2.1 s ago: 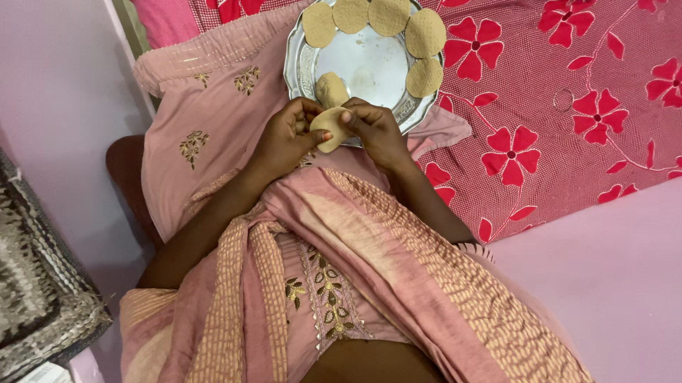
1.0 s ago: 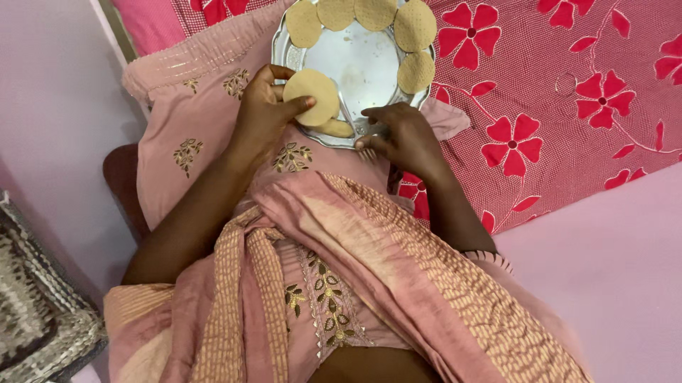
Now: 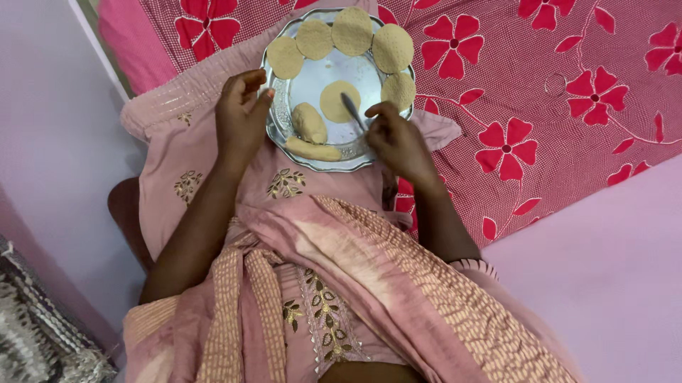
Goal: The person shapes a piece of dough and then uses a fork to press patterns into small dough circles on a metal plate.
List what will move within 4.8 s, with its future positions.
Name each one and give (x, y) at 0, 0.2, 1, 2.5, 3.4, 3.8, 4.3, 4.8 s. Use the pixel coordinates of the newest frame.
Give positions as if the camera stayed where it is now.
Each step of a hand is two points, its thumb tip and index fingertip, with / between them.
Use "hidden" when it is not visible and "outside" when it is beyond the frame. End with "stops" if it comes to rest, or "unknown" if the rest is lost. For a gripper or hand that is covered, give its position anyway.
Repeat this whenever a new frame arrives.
metal fork: (358, 117) (420, 102) (441, 98) (368, 114) stops
left hand: (271, 91)/(262, 72) (325, 122)/(320, 99) (369, 154)/(352, 99) (343, 168)/(328, 120) (329, 169)/(340, 150) (331, 173)/(336, 138) (284, 113)/(275, 87) (265, 101)/(268, 88)
right hand: (370, 135)/(369, 116) (419, 106)/(428, 74) (438, 102)/(449, 86) (370, 118)/(367, 113) (375, 115)/(372, 112) stops

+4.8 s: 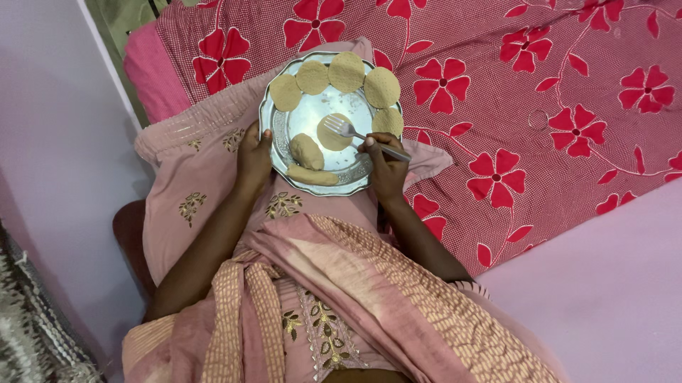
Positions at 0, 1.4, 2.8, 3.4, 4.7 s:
metal fork: (367, 139) (356, 154) (348, 162) (354, 159) (355, 159)
left hand: (269, 129)/(273, 118) (276, 148)/(283, 154) (276, 154)/(286, 164) (273, 155)/(283, 160) (270, 130)/(281, 131)
right hand: (370, 140)/(368, 137) (357, 153)/(355, 153) (345, 170)/(347, 161) (353, 160)/(351, 159) (360, 161)/(356, 159)

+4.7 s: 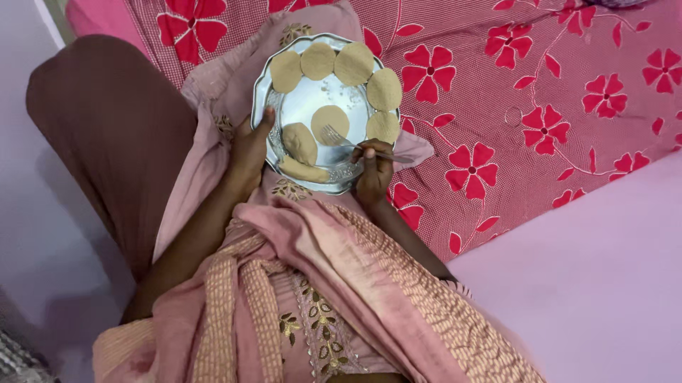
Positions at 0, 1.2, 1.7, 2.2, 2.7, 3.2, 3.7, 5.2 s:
metal fork: (362, 149) (333, 134) (349, 130) (341, 131) (359, 117) (341, 127) (322, 125) (315, 130)
scalloped metal plate: (325, 114) (318, 114) (320, 113) (320, 114) (322, 117) (321, 117) (321, 118) (308, 85)
left hand: (268, 112)/(278, 112) (261, 115)/(270, 115) (263, 114)/(270, 114) (263, 116)/(270, 114) (266, 120)/(271, 118) (266, 119)/(273, 119) (268, 122)/(273, 123) (285, 114)/(222, 45)
right hand: (368, 151)/(362, 148) (330, 135)/(333, 132) (349, 130)/(350, 130) (340, 129)/(340, 131) (357, 111)/(354, 114) (339, 124)/(340, 126) (323, 127)/(329, 122) (307, 127)/(312, 132)

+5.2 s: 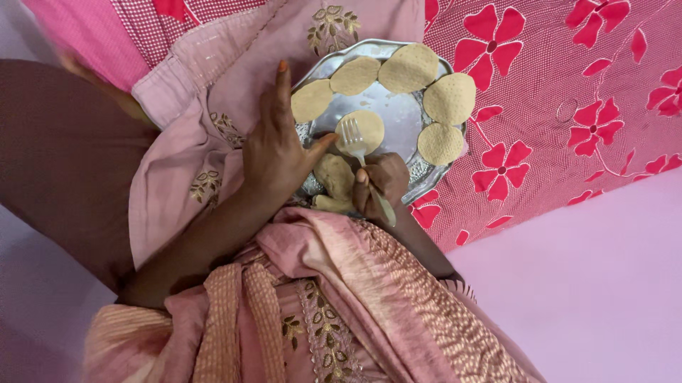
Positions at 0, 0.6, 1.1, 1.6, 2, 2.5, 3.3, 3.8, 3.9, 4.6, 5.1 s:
metal fork: (367, 170) (372, 177) (354, 173) (356, 176) (360, 178) (357, 172) (364, 182) (365, 182) (363, 181) (366, 182) (379, 184)
left hand: (334, 140)/(279, 68) (336, 141)/(282, 70) (333, 142)/(283, 70) (334, 141)/(282, 66) (331, 139)/(284, 67) (328, 136)/(285, 68) (321, 125)/(287, 69) (319, 127)/(288, 69) (319, 124)/(286, 70) (321, 126)/(286, 68) (328, 130)/(286, 74)
right hand: (359, 166)/(361, 170) (364, 172)/(368, 178) (346, 168)/(354, 170) (350, 171)/(354, 172) (353, 175)/(359, 177) (352, 167)/(360, 169) (358, 178)/(363, 180) (359, 177)/(365, 177) (358, 176)/(365, 178) (361, 179)/(367, 179) (371, 180)/(377, 180)

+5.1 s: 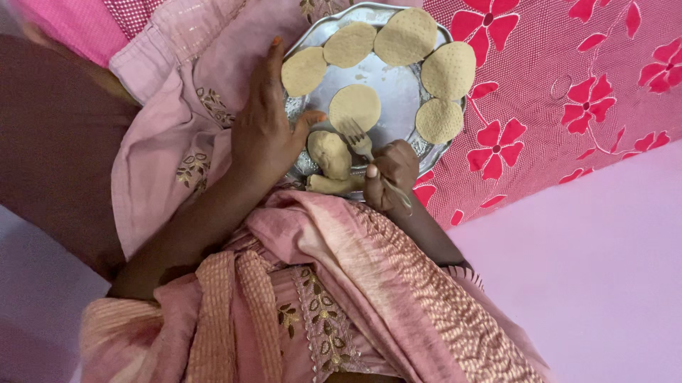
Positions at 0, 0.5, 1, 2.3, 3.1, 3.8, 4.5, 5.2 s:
metal fork: (374, 166) (365, 164) (357, 162) (375, 169) (369, 167) (378, 170) (387, 169) (390, 166)
left hand: (320, 111)/(271, 49) (331, 158)/(274, 46) stops
right hand: (366, 163)/(372, 162) (359, 161)/(364, 161) (351, 158)/(359, 159) (372, 164)/(376, 165) (363, 161)/(369, 163) (372, 165)/(377, 165) (383, 166)/(388, 165) (386, 164)/(390, 164)

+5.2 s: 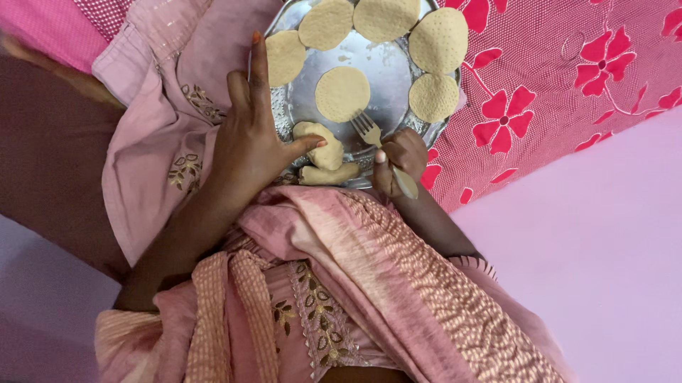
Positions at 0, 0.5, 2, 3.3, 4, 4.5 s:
metal fork: (383, 152) (389, 153) (403, 150) (389, 153) (379, 158) (374, 157)
right hand: (378, 150)/(382, 150) (386, 148)/(389, 150) (403, 149)/(404, 149) (382, 149)/(386, 150) (375, 151)/(381, 153) (368, 148)/(373, 149)

